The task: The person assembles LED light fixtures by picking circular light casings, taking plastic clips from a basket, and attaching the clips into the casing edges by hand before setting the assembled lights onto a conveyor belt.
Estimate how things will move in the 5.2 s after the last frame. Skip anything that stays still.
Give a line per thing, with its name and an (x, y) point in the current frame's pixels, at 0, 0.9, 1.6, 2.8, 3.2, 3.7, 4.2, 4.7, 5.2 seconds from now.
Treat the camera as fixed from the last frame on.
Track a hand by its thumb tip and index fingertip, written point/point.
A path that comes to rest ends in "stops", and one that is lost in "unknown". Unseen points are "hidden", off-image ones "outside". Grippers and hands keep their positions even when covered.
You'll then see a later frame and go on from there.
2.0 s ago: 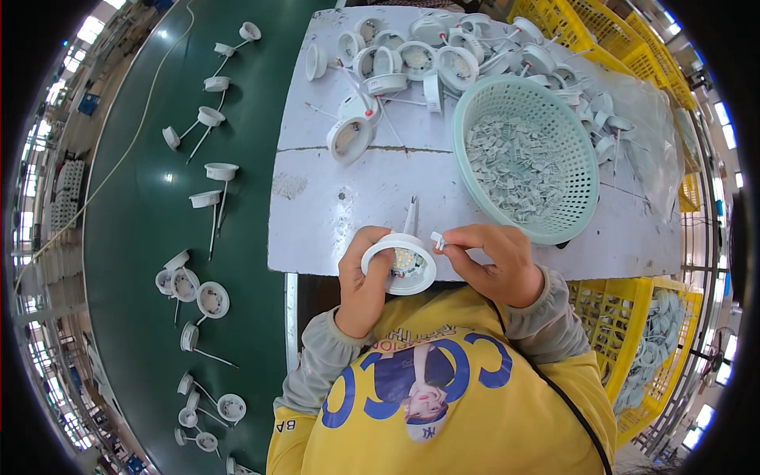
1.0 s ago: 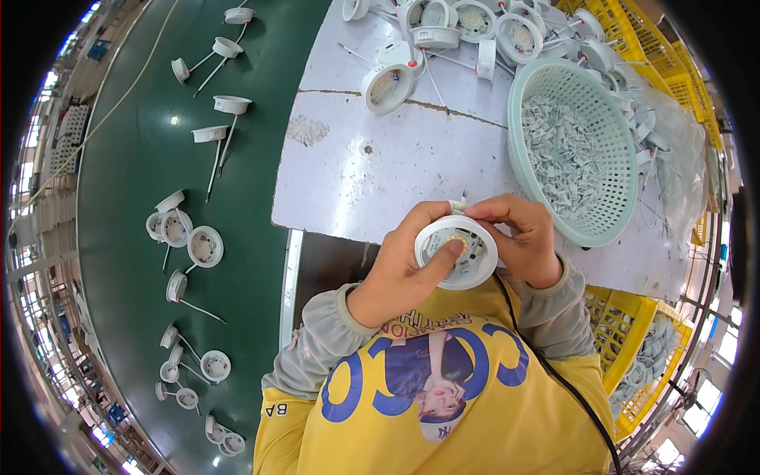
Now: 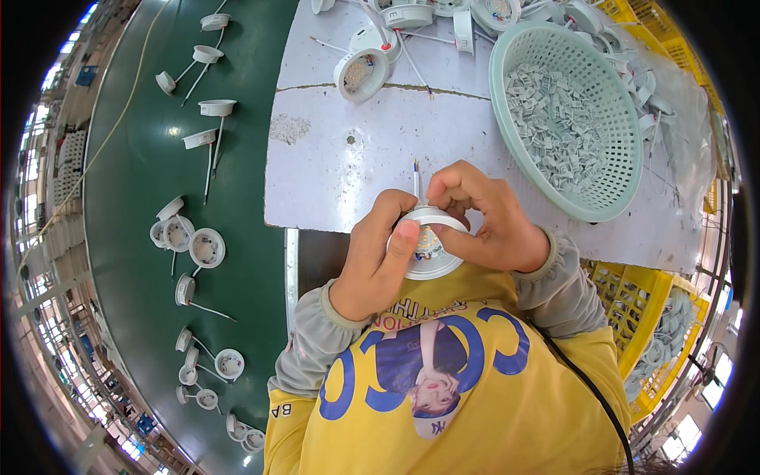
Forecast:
white round LED light casing with wire: (427, 242) (419, 256) (415, 251) (412, 256) (372, 291) (370, 300) (372, 283) (411, 277) hidden
left hand: (413, 223)/(417, 213) (402, 233)/(413, 231) (389, 231)/(403, 225) (391, 252)/(402, 240) (353, 266)/(382, 250) (378, 271)/(398, 264) (389, 244)/(384, 233) (374, 251)/(402, 217) (166, 221)/(164, 217)
right hand: (440, 232)/(436, 202) (432, 248)/(430, 217) (422, 239)/(424, 214) (421, 274)/(426, 256) (411, 283)/(403, 258) (400, 298)/(401, 276) (403, 311)/(416, 282) (490, 289)/(483, 271) (668, 375)/(670, 379)

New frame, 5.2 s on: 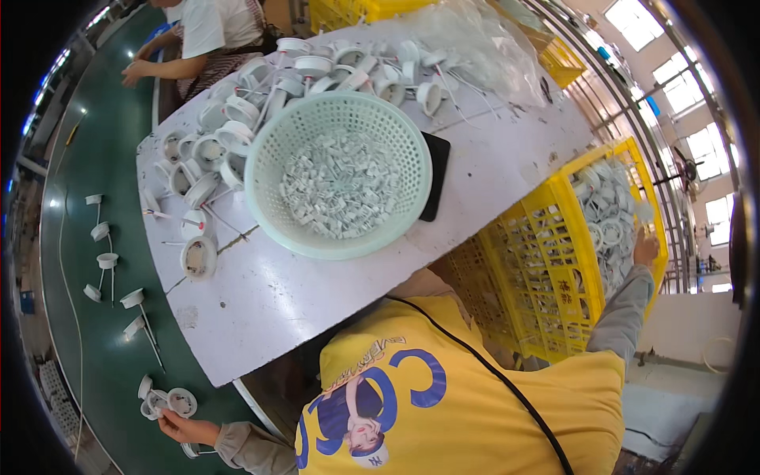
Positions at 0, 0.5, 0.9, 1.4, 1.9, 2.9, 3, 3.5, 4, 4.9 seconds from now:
white round LED light casing with wire: (180, 403) (189, 394) (171, 377) (197, 384) (206, 370) (294, 355) (296, 354) (321, 331) (328, 328) (325, 336)
small white plastic clip: hidden hidden hidden hidden (282, 280) (282, 321) (282, 316) hidden hidden hidden
left hand: (162, 412)/(160, 410) (195, 395)/(190, 393) (179, 365)/(179, 358) (209, 362)/(203, 341) (208, 353)/(211, 341) (285, 348)/(279, 339) (286, 348)/(280, 339) (297, 345)/(275, 323) (301, 340)/(287, 324) (308, 344)/(294, 330)
right hand: (643, 227)/(649, 226) (377, 173)/(369, 169) (369, 163)/(367, 161) (345, 196)/(341, 192) (292, 277)/(290, 271) (289, 319)/(286, 313) (282, 313)/(279, 310) (304, 313)/(289, 311) (309, 314)/(292, 311) (314, 340)/(293, 320)

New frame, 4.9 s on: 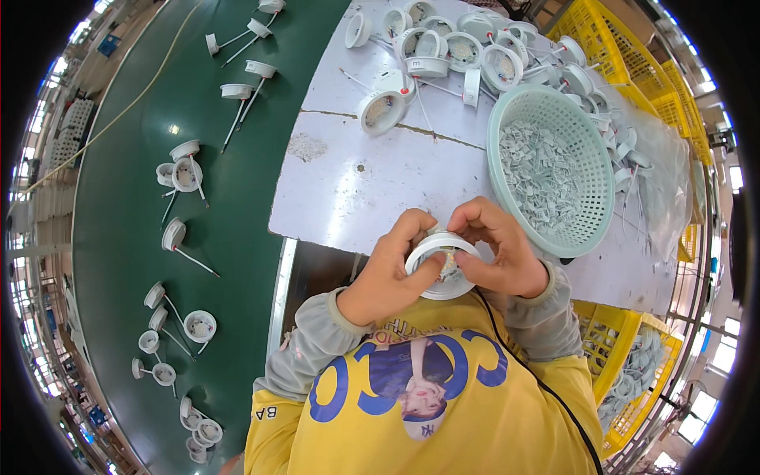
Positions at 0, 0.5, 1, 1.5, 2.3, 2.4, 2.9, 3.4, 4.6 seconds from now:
white round LED light casing with wire: (443, 265) (438, 272) (436, 278) (432, 285) (406, 278) (383, 287) (383, 294) (392, 284) hidden
white round LED light casing with wire: (173, 235) (173, 235) (173, 235) (173, 235) (173, 235) (173, 235) (173, 235) (173, 235) (194, 222)
left hand: (445, 260)/(440, 237) (437, 255)/(437, 253) (433, 257)/(435, 259) (427, 263)/(433, 262) (400, 259)/(407, 244) (403, 267)/(392, 254) (411, 267)/(406, 249) (408, 257)/(407, 239) (179, 216)/(185, 219)
right hand: (455, 260)/(455, 229) (445, 266)/(456, 238) (447, 272)/(456, 249) (444, 279)/(451, 258) (433, 301)/(435, 253) (431, 289)/(422, 244) (414, 292)/(412, 269) (409, 315)/(416, 285) (665, 300)/(674, 289)

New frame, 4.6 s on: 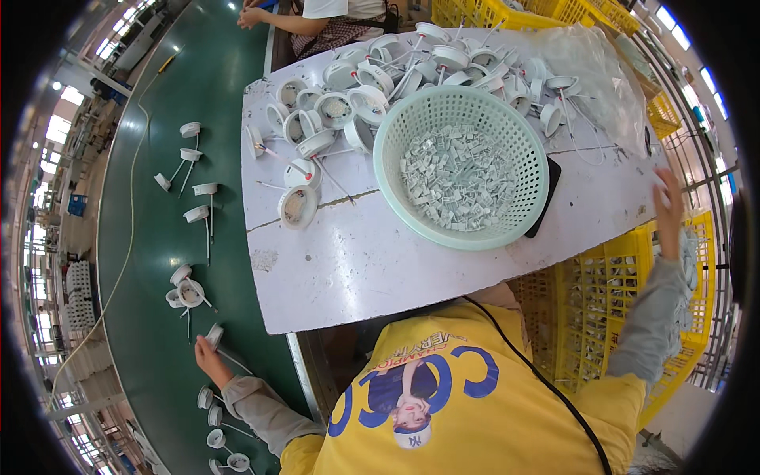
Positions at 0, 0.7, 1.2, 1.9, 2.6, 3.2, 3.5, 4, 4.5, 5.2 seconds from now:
white round LED light casing with wire: (214, 337) (251, 340) (230, 365) (311, 311) (378, 302) (376, 322) (385, 325) (395, 327) (407, 326) (405, 332)
small white plastic clip: hidden hidden hidden (445, 183) (410, 256) (397, 285) (400, 285) (395, 289) hidden hidden
left hand: (202, 337)/(208, 338) (250, 346)/(232, 334) (244, 340)/(231, 318) (317, 302)/(297, 275) (378, 293)/(377, 284) (377, 311)/(377, 302) (387, 313)/(387, 305) (394, 318)/(385, 296) (408, 322)/(397, 307) (411, 324)/(399, 314)
right hand: (656, 186)/(658, 169) (478, 145)/(478, 143) (465, 168)/(465, 160) (455, 187)/(458, 179) (424, 263)/(406, 247) (406, 293)/(395, 279) (407, 289)/(407, 278) (407, 291)/(399, 281) (419, 294)/(408, 289) (422, 317)/(399, 299)

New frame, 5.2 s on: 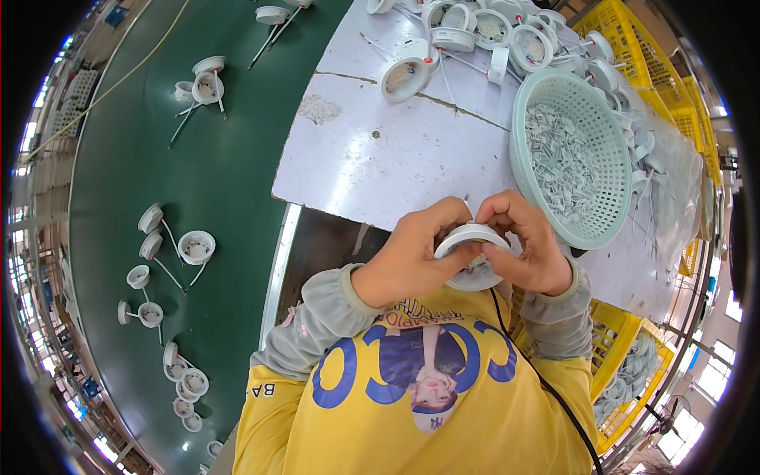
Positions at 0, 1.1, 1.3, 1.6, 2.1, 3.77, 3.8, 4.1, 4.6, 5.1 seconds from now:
white round LED light casing with wire: (473, 256) (460, 262) (460, 261) (454, 258) (445, 258) (400, 278) (408, 284) (402, 291) (410, 281) (485, 265)
left hand: (477, 252)/(469, 235) (458, 240)/(452, 245) (455, 235)/(448, 244) (446, 228)/(446, 242) (434, 228)/(438, 238) (387, 254)/(417, 239) (388, 253)/(418, 241) (413, 252)/(425, 249) (404, 238)/(428, 241) (437, 237)/(451, 224)
right hand: (493, 252)/(483, 221) (468, 257)/(482, 230) (467, 256)/(479, 231) (462, 252)/(473, 224) (457, 254)/(461, 235) (449, 276)/(447, 243) (448, 274)/(445, 241) (440, 287)/(429, 267) (433, 306)/(425, 255) (529, 270)/(531, 265)

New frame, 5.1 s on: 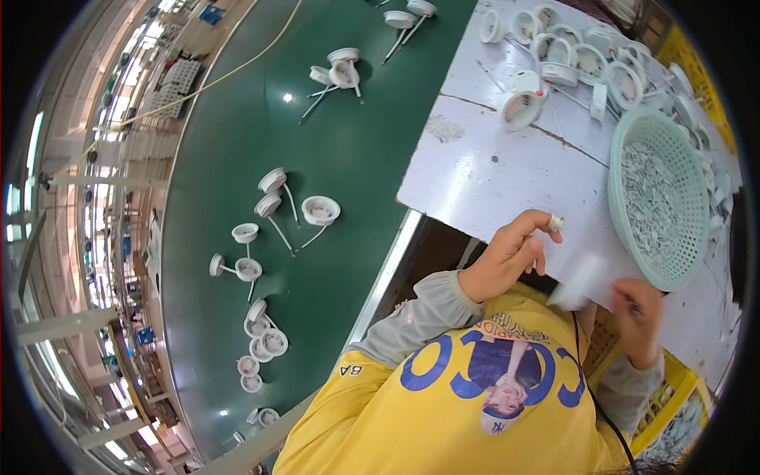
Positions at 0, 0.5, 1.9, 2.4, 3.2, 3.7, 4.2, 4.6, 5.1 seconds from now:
white round LED light casing with wire: (319, 210) (319, 210) (489, 194) (516, 231) (538, 297) (534, 279) (549, 284) (553, 294) (553, 296)
small white plastic clip: hidden hidden hidden (591, 258) (560, 260) (578, 262) hidden hidden hidden
left hand: (543, 238)/(556, 231) (310, 187)/(308, 180) (487, 183)/(484, 171) (524, 225)/(519, 204) (542, 286)/(551, 281) (539, 261)/(543, 263) (556, 274)/(560, 243) (559, 283)/(563, 263) (562, 288)/(560, 268)

